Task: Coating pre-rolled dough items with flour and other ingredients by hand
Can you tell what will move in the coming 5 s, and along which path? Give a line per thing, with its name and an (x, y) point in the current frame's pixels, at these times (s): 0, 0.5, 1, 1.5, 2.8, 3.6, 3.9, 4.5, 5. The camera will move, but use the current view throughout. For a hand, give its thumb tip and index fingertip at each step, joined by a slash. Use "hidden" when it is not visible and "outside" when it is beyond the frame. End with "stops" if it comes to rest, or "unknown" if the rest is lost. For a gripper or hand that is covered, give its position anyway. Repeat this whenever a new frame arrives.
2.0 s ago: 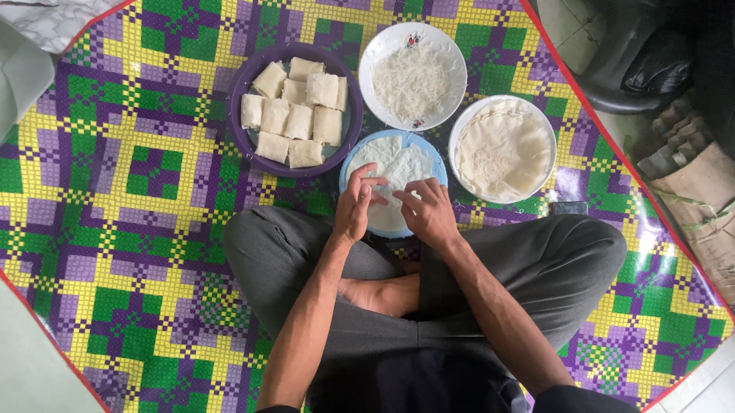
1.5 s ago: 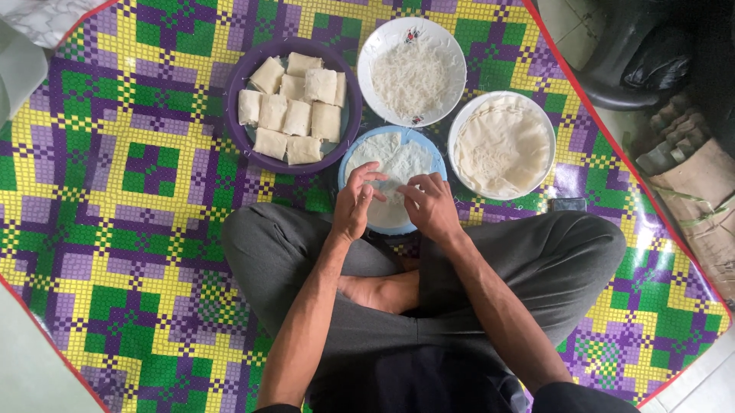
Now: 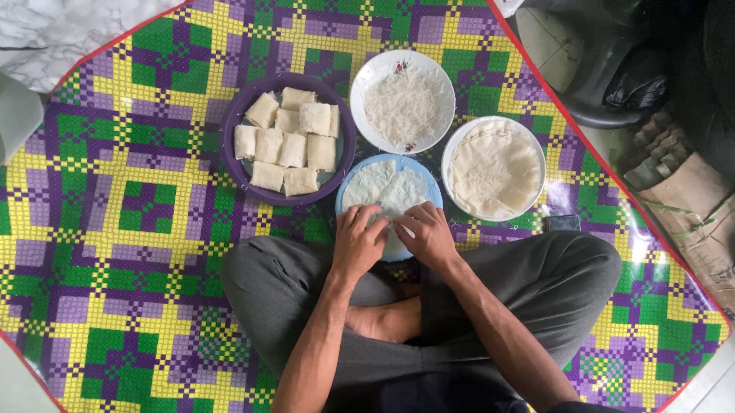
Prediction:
pinch of white shredded filling: hidden hidden hidden (410, 126) (409, 118) (388, 225) (388, 225) (387, 224) hidden
left hand: (387, 227)/(383, 226) (397, 176)/(399, 175) (401, 121)/(396, 109) (403, 127)/(396, 128) (410, 126)/(403, 125) (382, 227)/(376, 228) (380, 226)/(381, 226) (389, 232)/(378, 220) (381, 233)/(398, 214)
right hand: (395, 224)/(397, 222) (416, 172)/(414, 163) (421, 127)/(423, 108) (415, 127)/(421, 129) (410, 120)/(412, 110) (395, 221)/(400, 225) (405, 226)/(393, 222) (403, 229)/(392, 219) (431, 203)/(396, 210)

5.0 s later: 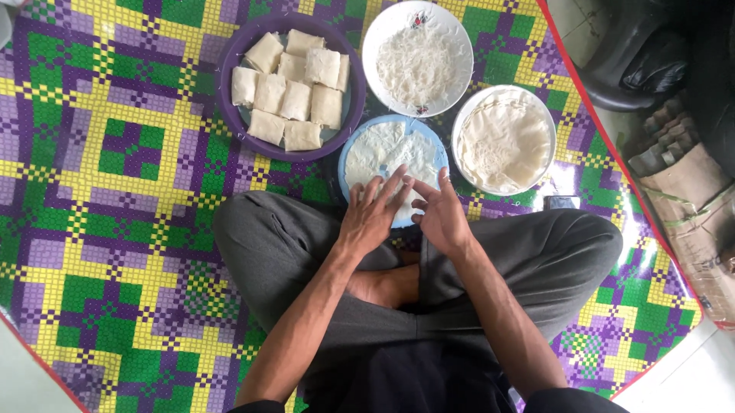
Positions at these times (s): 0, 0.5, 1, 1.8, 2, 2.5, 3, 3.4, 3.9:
left hand: (388, 200)/(410, 180) (379, 190)/(387, 171) (364, 184)/(375, 163) (367, 191)/(375, 152) (366, 193)/(376, 158) (375, 196)/(389, 173) (377, 196)/(391, 181) (381, 195)/(392, 183) (409, 202)/(387, 211)
right hand: (444, 172)/(404, 178) (400, 201)/(400, 191) (395, 194)/(398, 196) (394, 198)/(378, 183) (410, 197)/(399, 187) (406, 196)/(397, 193) (408, 194)/(397, 193) (411, 193)/(410, 192) (403, 190)/(405, 188)

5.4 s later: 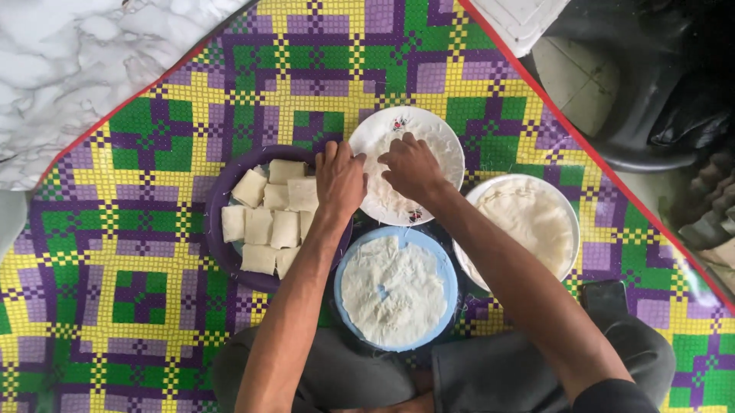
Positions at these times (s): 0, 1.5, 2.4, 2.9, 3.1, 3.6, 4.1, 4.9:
left hand: (365, 175)/(361, 162) (384, 325)/(389, 322) (378, 329)/(386, 327) (370, 324)/(385, 310) (369, 330)/(386, 311) (371, 338)/(377, 309) (376, 329)/(372, 299) (392, 337)/(377, 300)
right hand: (385, 174)/(385, 163) (407, 320)/(400, 305) (419, 316)/(415, 310) (411, 322)/(406, 314) (414, 321)/(403, 315) (407, 326)/(403, 328) (404, 363)/(382, 337) (398, 337)/(410, 340)

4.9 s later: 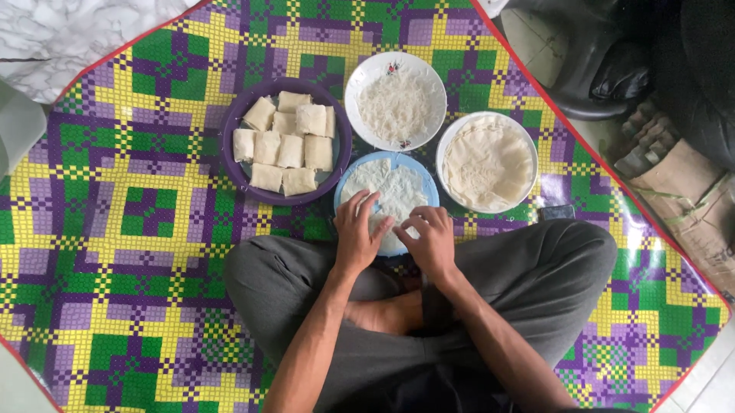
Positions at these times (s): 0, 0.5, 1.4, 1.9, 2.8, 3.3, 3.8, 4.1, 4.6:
pinch of white shredded filling: hidden hidden hidden hidden hidden (395, 72) (407, 73) (410, 133) (387, 220)
left hand: (391, 218)/(378, 191) (367, 214)/(386, 201) (384, 214)/(385, 205) (387, 216)/(386, 203) (391, 99)/(391, 87) (396, 84)/(389, 87) (404, 81)/(404, 78) (408, 141)/(406, 139) (374, 228)/(380, 224)
right hand: (395, 226)/(405, 227) (406, 220)/(399, 202) (405, 219)/(394, 212) (404, 212)/(401, 208) (416, 90)/(410, 84) (404, 77)/(406, 79) (412, 77)/(417, 72) (415, 137)/(421, 130) (400, 219)/(391, 215)

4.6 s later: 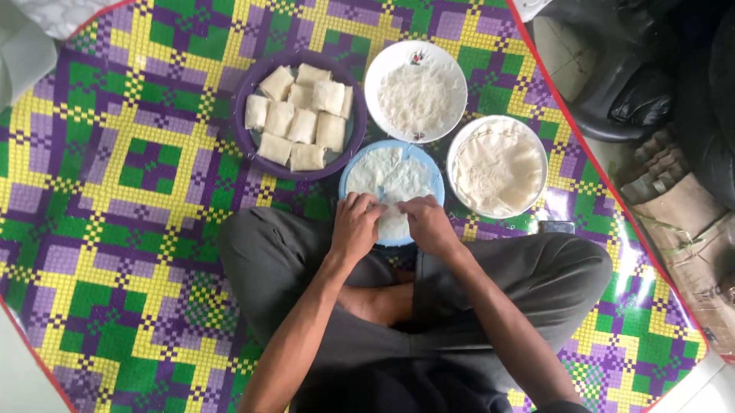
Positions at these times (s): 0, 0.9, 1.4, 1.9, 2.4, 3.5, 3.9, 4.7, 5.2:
left hand: (377, 216)/(383, 213) (378, 212)/(384, 210) (373, 213)/(381, 210) (373, 213)/(381, 212) (375, 214)/(383, 212) (373, 212)/(383, 213) (376, 208)/(386, 202) (387, 218)/(394, 209) (394, 216)/(388, 218)

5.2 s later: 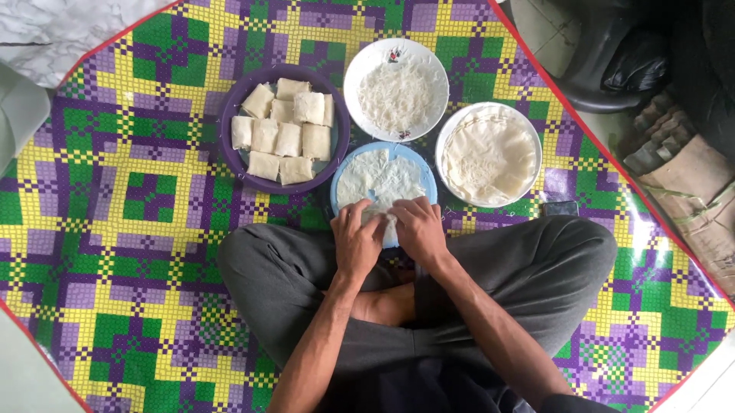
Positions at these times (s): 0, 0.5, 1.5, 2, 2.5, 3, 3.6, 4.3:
pinch of white shredded filling: hidden hidden hidden hidden (398, 117) (399, 120) (383, 214) (377, 214)
left hand: (385, 218)/(379, 221) (372, 220)/(381, 208) (382, 198)/(382, 198) (390, 124)/(388, 113) (394, 116)/(391, 121) (400, 119)/(397, 124) (369, 220)/(377, 213) (368, 221)/(372, 198)
right hand: (398, 215)/(390, 213) (400, 211)/(389, 206) (409, 176)/(409, 169) (401, 129)/(405, 114) (398, 116)/(401, 116) (392, 118)/(397, 118) (400, 214)/(387, 206) (387, 216)/(381, 206)

